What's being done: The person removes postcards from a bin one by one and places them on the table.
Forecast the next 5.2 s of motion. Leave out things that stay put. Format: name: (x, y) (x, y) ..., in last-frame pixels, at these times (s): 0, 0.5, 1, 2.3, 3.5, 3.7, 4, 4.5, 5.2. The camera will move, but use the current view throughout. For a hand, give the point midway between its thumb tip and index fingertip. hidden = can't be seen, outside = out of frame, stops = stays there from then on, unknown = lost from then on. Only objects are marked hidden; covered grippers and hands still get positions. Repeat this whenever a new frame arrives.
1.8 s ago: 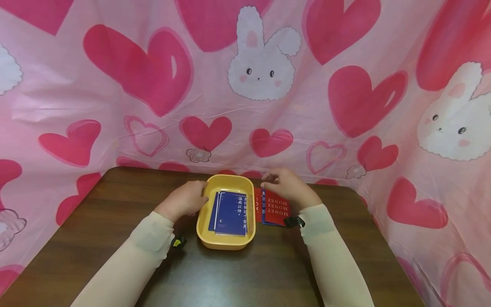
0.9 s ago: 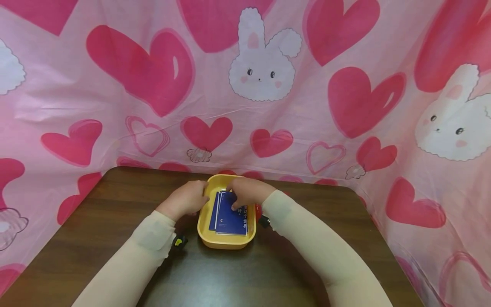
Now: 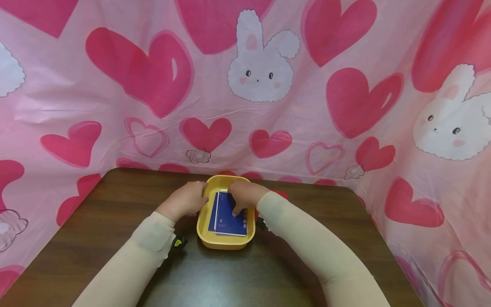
blue postcard with crescent moon: (232, 214) (228, 212) (227, 205) (254, 185) (288, 204) (286, 205) (284, 206) stops
right hand: (229, 209) (227, 202) (226, 190) (258, 169) (291, 191) (291, 193) (287, 194) (283, 196) (283, 192)

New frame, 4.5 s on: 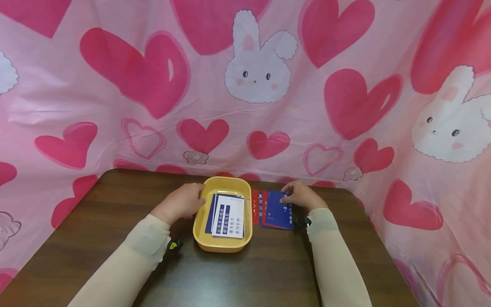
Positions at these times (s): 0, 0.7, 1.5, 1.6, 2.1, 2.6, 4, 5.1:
blue postcard with crescent moon: (279, 210) (279, 210) (268, 209) stops
white postcard with blue stripes: (229, 217) (229, 217) (229, 217) (229, 217) (229, 217) (227, 217) (223, 213) (252, 189)
right hand: (281, 198) (281, 194) (253, 187) (247, 189) (230, 200) (228, 207) (226, 202) (259, 172)

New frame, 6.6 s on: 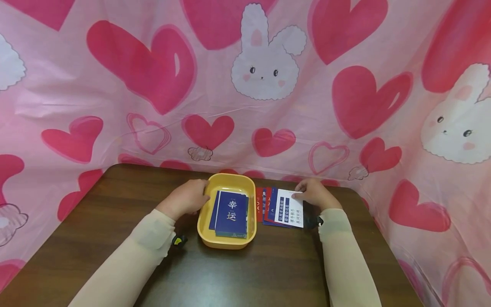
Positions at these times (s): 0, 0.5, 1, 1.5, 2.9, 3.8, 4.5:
right hand: (295, 196) (292, 197) (293, 194) (286, 186) (224, 202) (229, 206) (226, 191)

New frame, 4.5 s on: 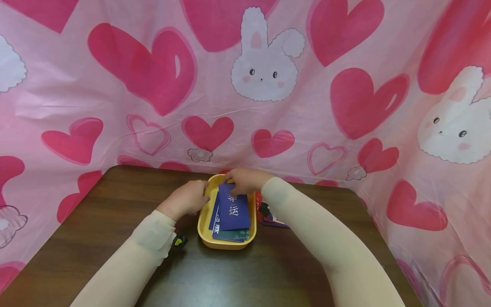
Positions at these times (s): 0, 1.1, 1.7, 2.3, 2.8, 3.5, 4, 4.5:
blue postcard with two large characters (幸运): (234, 206) (260, 185) (287, 187) (294, 201) (291, 205) stops
right hand: (226, 192) (263, 167) (294, 172) (299, 186) (296, 192) (293, 195) stops

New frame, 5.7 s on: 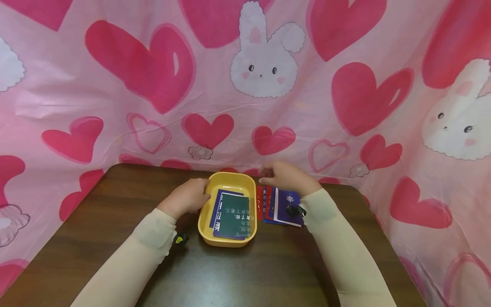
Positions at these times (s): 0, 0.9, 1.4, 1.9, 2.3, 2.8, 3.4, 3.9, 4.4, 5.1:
dark green postcard: (234, 216) (233, 215) (230, 217) (235, 205) (236, 199) (251, 183) (282, 182) (295, 199) (294, 206) (292, 207)
right hand: (259, 182) (225, 203) (228, 205) (229, 189) (231, 182) (251, 162) (284, 164) (297, 183) (295, 192) (294, 195)

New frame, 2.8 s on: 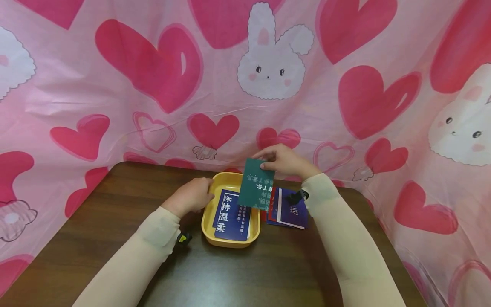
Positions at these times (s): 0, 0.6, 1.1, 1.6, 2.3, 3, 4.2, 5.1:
dark green postcard: (257, 184) (288, 184) (300, 201) (299, 208) (297, 210) (299, 205) (299, 205) hidden
right hand: (256, 163) (289, 166) (301, 185) (299, 193) (298, 196) (280, 178) (234, 200) (232, 205)

